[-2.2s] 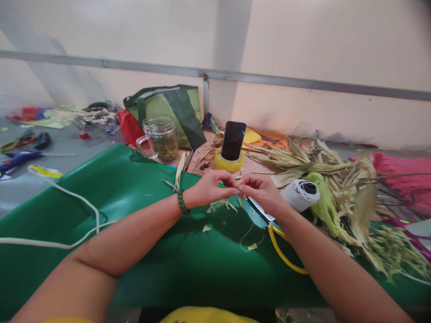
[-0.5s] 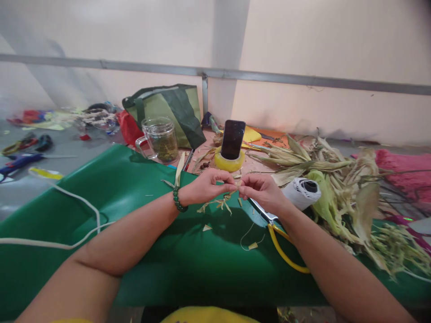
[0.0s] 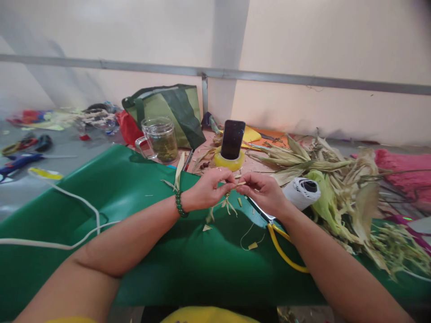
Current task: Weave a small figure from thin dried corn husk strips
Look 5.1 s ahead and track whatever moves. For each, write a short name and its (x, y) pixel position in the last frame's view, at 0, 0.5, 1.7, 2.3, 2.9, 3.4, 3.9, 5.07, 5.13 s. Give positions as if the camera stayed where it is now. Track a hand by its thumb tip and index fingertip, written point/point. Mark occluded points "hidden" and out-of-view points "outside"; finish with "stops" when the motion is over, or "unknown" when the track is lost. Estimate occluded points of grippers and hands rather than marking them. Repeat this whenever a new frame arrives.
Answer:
small woven corn husk figure: (228, 193) (236, 188) (231, 182) (231, 186) (231, 186) (232, 188) (224, 171) stops
scissors with yellow and red handles: (271, 222) (271, 222) (271, 222) (271, 222) (271, 222) (271, 222) (274, 220) (291, 252) (292, 254)
left hand: (239, 185)/(233, 189) (232, 185)/(236, 187) (234, 188)/(234, 188) (230, 190)/(231, 192) (232, 190)/(231, 194) (228, 194)/(229, 198) (232, 179)/(225, 183) (235, 177)/(224, 183) (237, 179)/(225, 184)
right hand: (234, 188)/(239, 190) (237, 183)/(238, 195) (235, 191)/(238, 189) (234, 193)/(239, 193) (234, 191)/(236, 199) (239, 194)/(238, 199) (286, 229)/(284, 223) unknown

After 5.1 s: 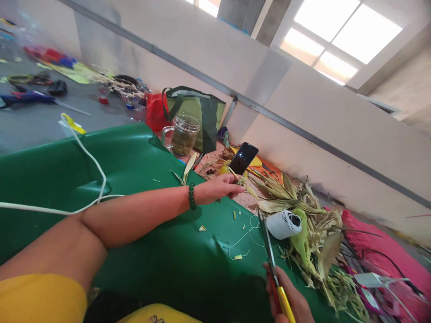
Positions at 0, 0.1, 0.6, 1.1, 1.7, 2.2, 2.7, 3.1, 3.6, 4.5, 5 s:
small woven corn husk figure: (242, 182) (243, 183) (246, 195) (246, 196) (246, 198) (243, 184) (250, 194) (252, 201) (251, 199) (245, 194) (244, 196)
scissors with yellow and red handles: (272, 269) (273, 271) (266, 263) (265, 264) (266, 265) (261, 244) (249, 242) (253, 244) stops
left hand: (249, 190)/(238, 192) (250, 193)/(239, 194) (251, 206)/(241, 205) (252, 207)/(240, 208) (255, 212)/(247, 210) (249, 182)/(241, 187) (257, 195)/(249, 200) (256, 212)/(250, 214) (256, 194)/(250, 210) (255, 203)/(252, 195) (252, 205)/(245, 199)

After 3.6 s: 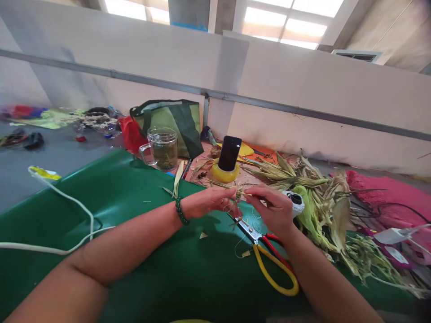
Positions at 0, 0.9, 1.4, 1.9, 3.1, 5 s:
small woven corn husk figure: (239, 195) (232, 190) (232, 193) (232, 194) (234, 199) (235, 186)
left hand: (240, 189)/(242, 205) (243, 198)/(241, 189) (241, 200)/(235, 196) (240, 200)/(234, 202) (234, 204)/(231, 206) (239, 196)/(236, 198)
right hand: (246, 195)/(244, 196) (240, 195)/(238, 199) (238, 200)/(239, 200) stops

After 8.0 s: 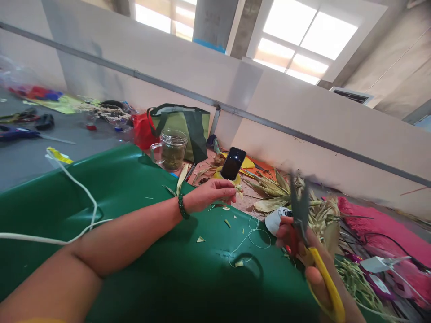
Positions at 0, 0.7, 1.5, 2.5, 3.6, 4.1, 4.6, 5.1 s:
small woven corn husk figure: (238, 189) (238, 195) (237, 198) (239, 198) (246, 204) (234, 195) (238, 196) (234, 197)
scissors with yellow and red handles: (304, 238) (263, 229) (264, 232) (252, 223) (244, 225) stops
left hand: (241, 192)/(235, 198) (243, 200)/(239, 199) (242, 204)/(237, 202) (243, 206)/(238, 200) (241, 212)/(242, 208) (237, 200)/(230, 196) (239, 198)/(235, 191) (237, 204)/(232, 199)
right hand: (304, 255)/(273, 215) (270, 252)/(251, 234) (285, 264)/(251, 243) (251, 230)/(251, 225) (249, 202)/(250, 199) (235, 201)/(232, 202) (233, 204)/(238, 214) (230, 203)/(229, 204)

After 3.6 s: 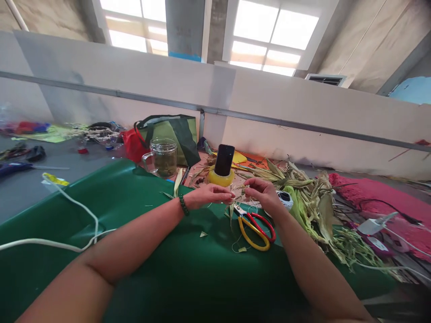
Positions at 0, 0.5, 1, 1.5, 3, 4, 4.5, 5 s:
small woven corn husk figure: (239, 193) (227, 187) (231, 187) (228, 189) (225, 194) (229, 190) (264, 185) (359, 227)
left hand: (235, 200)/(237, 198) (230, 191)/(224, 190) (231, 188)/(228, 184) (231, 194)/(227, 192) (230, 192)/(229, 180) (231, 187)/(228, 196) (231, 185)/(228, 191) (231, 196)/(227, 199)
right hand: (241, 190)/(242, 188) (229, 192)/(228, 194) (229, 196)/(235, 204) (225, 195)/(225, 198) (223, 202)/(224, 203) (230, 195)/(233, 201) (263, 190)/(260, 194) (356, 229)/(363, 237)

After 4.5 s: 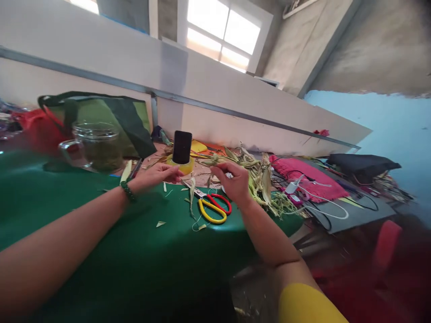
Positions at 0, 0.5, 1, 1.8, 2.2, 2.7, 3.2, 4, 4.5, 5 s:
small woven corn husk figure: (213, 163) (282, 189) hidden hidden hidden hidden hidden hidden hidden hidden
scissors with yellow and red handles: (203, 196) (203, 196) (204, 200) (201, 213) (210, 219) (216, 211) (224, 213) (203, 269) stops
long pale folded corn husk: (126, 172) (126, 172) (126, 172) (126, 172) (126, 172) (126, 172) (123, 168) (165, 192) (152, 204) hidden
thin corn husk offcut: (191, 190) (191, 190) (191, 190) (183, 199) (184, 200) hidden hidden hidden hidden hidden
left hand: (184, 169)/(183, 177) (186, 181)/(183, 185) (171, 165)/(171, 171) (177, 197)/(186, 188) (176, 196)/(178, 199) (97, 173)/(105, 175) (129, 175)/(121, 178) (118, 270)/(127, 236) outside unknown
right hand: (211, 167)/(211, 173) (281, 190)/(285, 195) (220, 215)/(214, 210) (220, 232)/(214, 220) (229, 240)/(227, 229) (232, 229)/(230, 222) (238, 226)/(236, 223) (177, 219)/(173, 221) (183, 224)/(172, 220) unknown

